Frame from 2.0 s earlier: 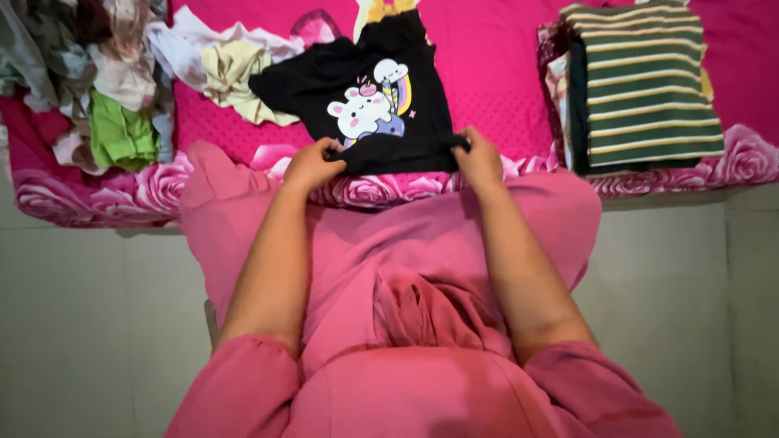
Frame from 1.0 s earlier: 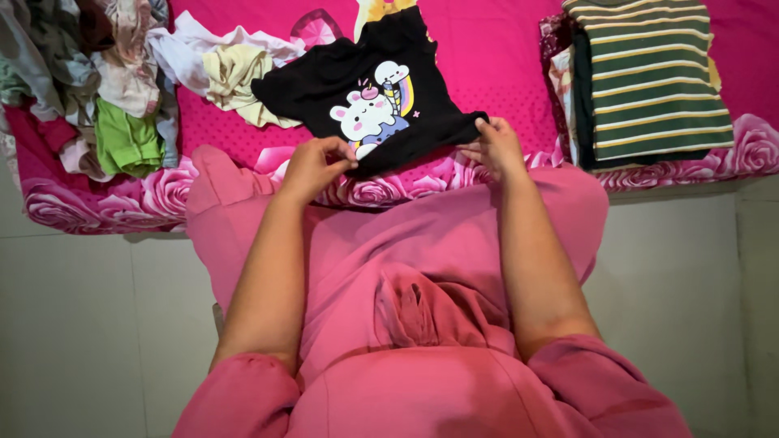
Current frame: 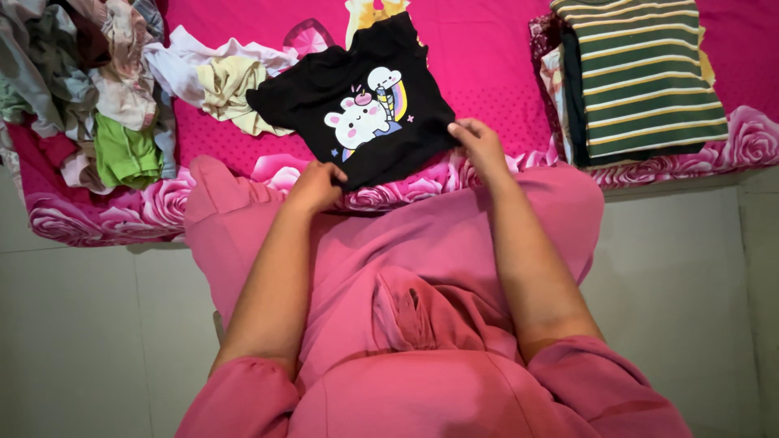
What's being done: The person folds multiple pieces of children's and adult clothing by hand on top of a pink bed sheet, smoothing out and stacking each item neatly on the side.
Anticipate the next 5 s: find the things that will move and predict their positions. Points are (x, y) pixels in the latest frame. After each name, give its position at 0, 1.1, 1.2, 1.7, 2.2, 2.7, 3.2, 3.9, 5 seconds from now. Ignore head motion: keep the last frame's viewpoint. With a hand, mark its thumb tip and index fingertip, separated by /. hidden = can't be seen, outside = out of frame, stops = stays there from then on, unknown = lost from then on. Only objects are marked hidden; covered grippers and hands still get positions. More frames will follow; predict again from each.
black T-shirt with cartoon bunny print: (365, 105) (369, 98) (370, 97) (407, 132) outside (390, 85) (389, 102) (392, 106) (402, 121)
left hand: (336, 187)/(339, 173) (333, 141)/(334, 133) (338, 145)/(330, 133) (236, 114)/(241, 112) outside (322, 170)/(331, 167) (364, 158)/(358, 144) (372, 138)/(360, 104) (296, 53)/(277, 50)
right hand: (452, 133)/(455, 123) (475, 120)/(479, 116) (478, 119)/(483, 116) (574, 111)/(574, 93) outside (478, 144)/(474, 145) (417, 139)/(424, 126) (385, 142)/(384, 107) (507, 26)/(509, 9)

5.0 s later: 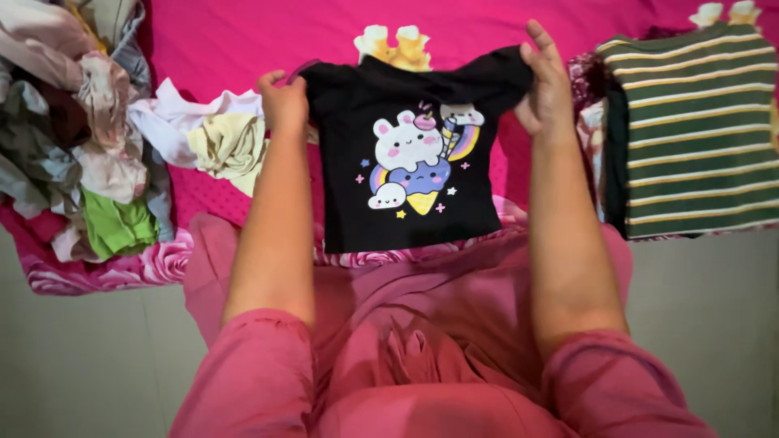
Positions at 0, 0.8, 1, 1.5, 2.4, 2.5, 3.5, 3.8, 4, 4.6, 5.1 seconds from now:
black T-shirt with cartoon bunny print: (411, 152) (363, 101) (360, 96) (363, 100) (378, 102) (376, 109) (392, 73) (397, 114) stops
left hand: (294, 76)/(272, 73) (250, 117)/(230, 110) (318, 162)/(291, 153) (366, 220)/(355, 200) (265, 174)/(262, 167) (244, 174)/(242, 166) (206, 149)/(169, 138) (337, 226)/(335, 217) (347, 242)/(338, 234) (338, 177)/(330, 168) (326, 173)/(296, 170)
right hand: (531, 52)/(534, 31) (435, 253)/(424, 250) (437, 180)/(436, 170) (467, 118)/(478, 111) (508, 99)/(517, 88) (521, 102)/(518, 78) (649, 19)/(649, 13) (504, 141)/(508, 128) (503, 158)/(506, 142) (496, 162)/(506, 149) (502, 160)/(505, 157)

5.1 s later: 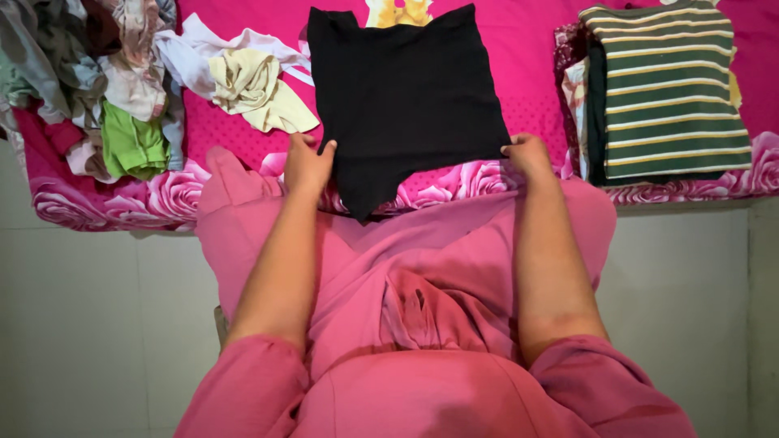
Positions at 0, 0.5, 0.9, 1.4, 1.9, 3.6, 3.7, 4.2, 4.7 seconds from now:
black T-shirt with cartoon bunny print: (407, 97) (410, 110) (410, 121) (415, 135) (414, 144) outside outside (420, 96) (421, 100)
left hand: (334, 142)/(305, 138) (351, 209)/(334, 177) (336, 159)/(313, 150) (349, 118)/(317, 94) (340, 54)/(325, 59) outside (301, 81)/(312, 61) (354, 200)/(356, 177) (355, 210)/(354, 193)
right hand: (503, 149)/(506, 146) (510, 134)/(516, 139) (505, 138)/(509, 135) (488, 127)/(500, 111) (483, 60)/(501, 57) unknown

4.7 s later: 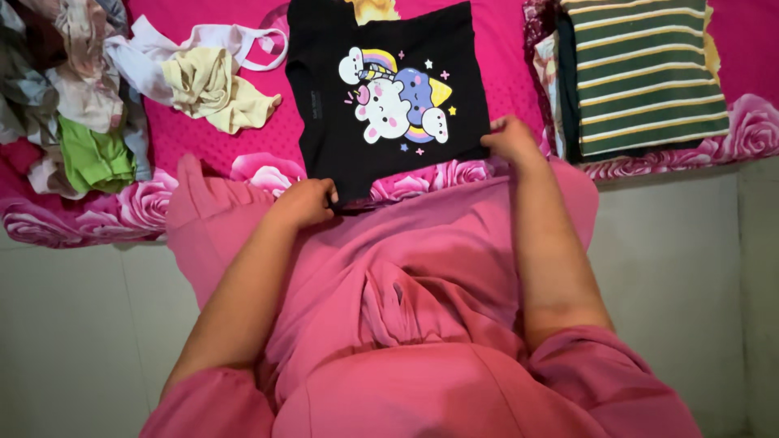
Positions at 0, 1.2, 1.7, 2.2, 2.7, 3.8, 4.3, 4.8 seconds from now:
black T-shirt with cartoon bunny print: (392, 97) (387, 98) (386, 99) (391, 102) (392, 125) (399, 118) outside (396, 104)
left hand: (332, 217)/(330, 199) (327, 210)/(330, 198) (310, 146)/(302, 141) (364, 158)/(351, 122) (384, 136)/(370, 99) (313, 21)/(293, 15) outside (331, 203)/(330, 196)
right hand: (481, 142)/(489, 133) (353, 208)/(348, 188) (364, 210)/(353, 196) (372, 166)/(372, 153) (391, 125)/(407, 84) (465, 37)/(478, 12) outside (501, 157)/(503, 150)

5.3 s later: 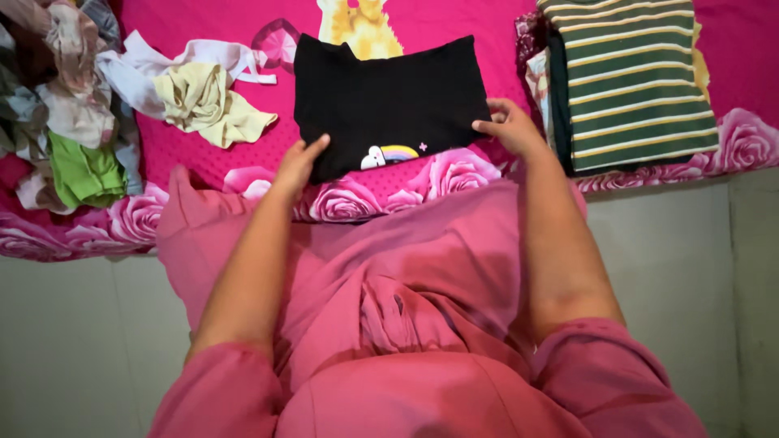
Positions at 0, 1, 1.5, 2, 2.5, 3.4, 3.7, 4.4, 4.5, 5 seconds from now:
black T-shirt with cartoon bunny print: (392, 109) (395, 129) (394, 131) (391, 133) (390, 132) (391, 121) (393, 124) (388, 114) stops
left hand: (320, 134)/(324, 134) (371, 200)/(370, 159) (378, 184)/(368, 144) (375, 241)/(374, 209) (345, 242)/(355, 228) (326, 169)/(333, 172) (336, 193)/(336, 188) (315, 145)/(309, 139) (312, 144)/(304, 138) (312, 168)/(296, 146)
right hand: (479, 119)/(484, 102) (468, 168)/(479, 163) (481, 172)/(494, 177) (483, 189)/(497, 183) (478, 209)/(483, 178) (479, 136)/(485, 129) (477, 135)/(483, 127) (480, 123)/(488, 106) (480, 122)/(489, 105) (473, 134)/(487, 112)

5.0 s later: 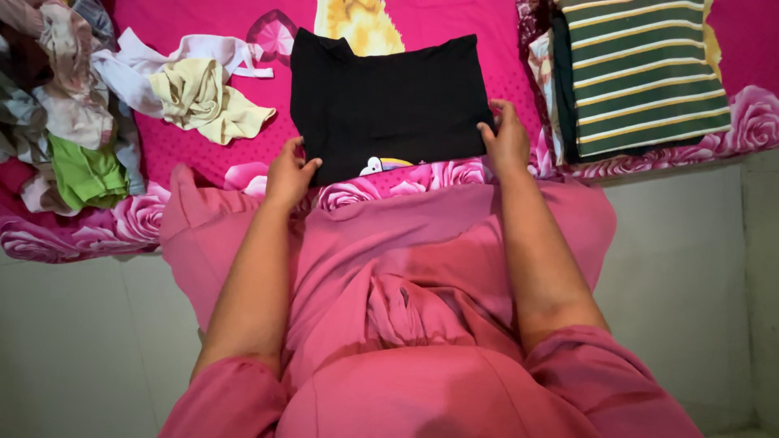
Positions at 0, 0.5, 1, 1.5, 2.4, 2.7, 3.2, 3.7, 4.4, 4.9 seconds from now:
black T-shirt with cartoon bunny print: (389, 107) (391, 110) (397, 106) (398, 111) (396, 134) (400, 125) (402, 139) stops
left hand: (318, 163)/(302, 142) (327, 165)/(308, 138) (378, 160)/(342, 119) (335, 149)/(316, 116) (338, 112)/(307, 80) (322, 65)/(303, 59) (323, 174)/(323, 165) (318, 135)/(295, 130) (321, 127)/(312, 111) (382, 156)/(362, 109)
right hand: (480, 126)/(495, 103) (473, 125)/(492, 97) (424, 150)/(444, 109) (368, 191)/(352, 155) (455, 84)/(475, 50) (466, 76)/(474, 43) (492, 120)/(497, 107) (484, 126)/(493, 115) (486, 121)/(489, 106) (447, 123)/(470, 91)

